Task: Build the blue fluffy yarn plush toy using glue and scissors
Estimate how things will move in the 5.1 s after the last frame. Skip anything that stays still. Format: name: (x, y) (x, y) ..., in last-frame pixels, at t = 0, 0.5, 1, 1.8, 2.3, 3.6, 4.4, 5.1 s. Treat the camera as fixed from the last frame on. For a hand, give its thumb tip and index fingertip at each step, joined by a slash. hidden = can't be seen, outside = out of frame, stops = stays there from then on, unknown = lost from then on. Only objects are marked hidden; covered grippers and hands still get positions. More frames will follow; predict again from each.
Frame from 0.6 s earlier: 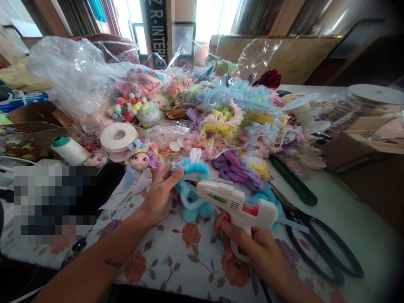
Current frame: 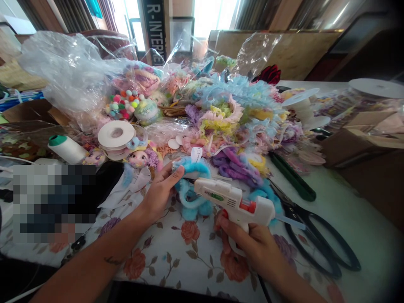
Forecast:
white hot glue gun: (234, 204) (234, 203) (235, 201) (237, 198) (239, 197) (233, 199) (238, 196) (235, 196)
left hand: (184, 165)/(186, 162) (187, 165)/(189, 167) (186, 165)/(189, 166) (186, 164)/(189, 167) (185, 164)/(187, 169) (183, 165)/(185, 168) (184, 164)/(185, 171) (184, 164)/(185, 172)
right hand: (214, 218)/(221, 226) (215, 215)/(221, 224) (217, 214)/(223, 226) (218, 211)/(224, 229) (219, 211)/(224, 229) (217, 216)/(223, 227) (218, 213)/(226, 229) (218, 210)/(223, 220)

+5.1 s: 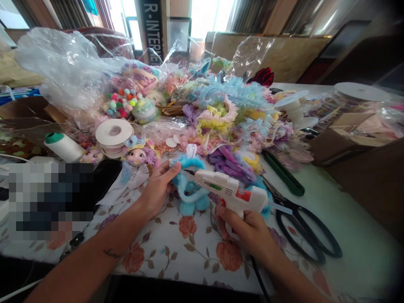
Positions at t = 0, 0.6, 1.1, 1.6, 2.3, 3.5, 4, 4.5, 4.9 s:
blue fluffy plush toy with yarn strand: (189, 177) (188, 177) (188, 177) (189, 177) (188, 177) (179, 168) (183, 170) (191, 175) (195, 187)
white hot glue gun: (231, 191) (234, 191) (234, 191) (236, 190) (235, 191) (245, 208) (379, 201) stops
left hand: (183, 160)/(184, 168) (182, 160)/(182, 168) (183, 160)/(183, 167) (182, 161)/(186, 165) (182, 160)/(184, 166) (168, 156)/(172, 155) (174, 158)/(173, 158) (182, 159)/(182, 159) (189, 167)/(192, 160)
right hand: (215, 205)/(219, 213) (215, 205)/(221, 215) (216, 205)/(219, 211) (215, 204)/(221, 211) (216, 204)/(222, 215) (237, 211)/(242, 224) (352, 204)/(362, 218) (307, 200)/(304, 191) (205, 182)/(188, 177)

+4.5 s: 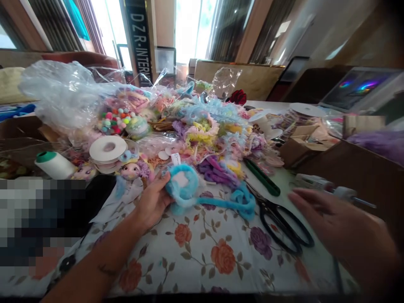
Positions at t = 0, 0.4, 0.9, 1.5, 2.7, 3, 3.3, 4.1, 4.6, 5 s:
blue fluffy plush toy with yarn strand: (182, 184) (187, 195) (188, 200) (187, 204) (179, 185) (179, 185) (181, 186) (183, 184) (187, 182) (189, 182)
left hand: (174, 170)/(174, 170) (180, 177)/(183, 170) (181, 181)/(186, 175) (188, 188)/(187, 178) (175, 171)/(174, 169) (175, 172)/(176, 170) (176, 173)/(178, 170) (179, 177)/(180, 171) (182, 182)/(184, 167) (178, 187)/(183, 170)
right hand: (277, 197)/(274, 190) (195, 188)/(180, 186) (193, 184)/(179, 184) (192, 185)/(176, 186) (186, 190)/(176, 188) (185, 189)/(182, 196) (183, 188)/(180, 191) (187, 189)/(190, 197) (190, 189)/(192, 198) (195, 195)/(192, 206)

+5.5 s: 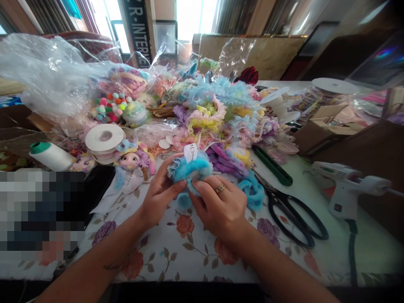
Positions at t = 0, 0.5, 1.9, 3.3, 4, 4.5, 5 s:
blue fluffy plush toy with yarn strand: (190, 171) (191, 171) (189, 174) (189, 178) (185, 176) (187, 178) (185, 179)
left hand: (184, 179)/(185, 155) (187, 180)/(188, 155) (183, 175)/(184, 164) (192, 181)/(188, 163) (187, 178)/(183, 164) (189, 181)/(185, 167) (188, 178)/(184, 169)
right hand: (195, 184)/(193, 194) (196, 180)/(196, 192) (189, 181)/(199, 194) (196, 177)/(197, 182) (193, 180)/(192, 183) (196, 178)/(198, 186) (194, 178)/(199, 186)

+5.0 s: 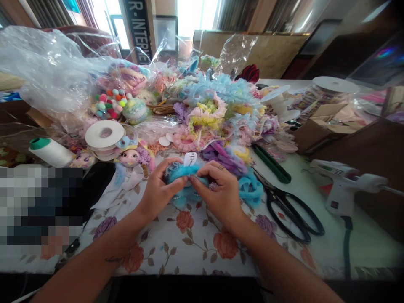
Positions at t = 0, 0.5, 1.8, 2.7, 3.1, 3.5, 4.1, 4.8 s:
blue fluffy plush toy with yarn strand: (185, 176) (184, 174) (190, 188) (193, 191) (192, 194) stops
left hand: (188, 175)/(184, 166) (187, 174)/(183, 162) (192, 176)/(187, 170) (196, 181)/(190, 172) (196, 179)/(187, 173) (191, 170)/(188, 172) (190, 172)/(190, 172) (194, 179)/(190, 174)
right hand: (194, 174)/(199, 183) (193, 179)/(191, 186) (191, 174)/(195, 163) (195, 178)/(198, 168) (194, 179)/(198, 169) (194, 175)/(196, 168) (193, 174)/(195, 172) (194, 177)/(197, 167)

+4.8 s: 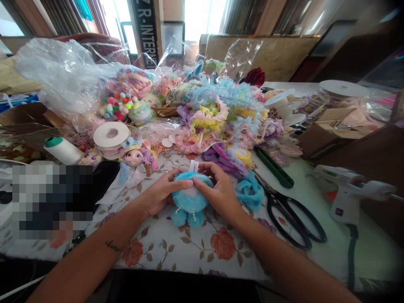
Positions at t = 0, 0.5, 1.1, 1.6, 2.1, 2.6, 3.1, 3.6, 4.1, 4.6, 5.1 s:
blue fluffy plush toy with yarn strand: (190, 194) (189, 192) (187, 180) (185, 175) (184, 174) (184, 175) (182, 176) (184, 181) (182, 182) (178, 176) (179, 175)
left hand: (193, 179)/(190, 174) (194, 183)/(189, 172) (192, 178)/(181, 162) (184, 184)/(178, 160) (186, 171)/(178, 158) (183, 168)/(178, 158) (185, 169)/(178, 160) (188, 175)/(182, 163) (183, 167)/(175, 162) (177, 160)/(171, 159) (175, 159)/(170, 159)
right hand: (193, 177)/(197, 168) (192, 178)/(195, 170) (200, 170)/(199, 167) (186, 193)/(184, 195) (177, 205)/(173, 189) (190, 188)/(185, 172) (186, 189)/(179, 175) (191, 184)/(186, 168) (190, 192)/(185, 174) (182, 194)/(177, 179) (182, 187)/(180, 174)

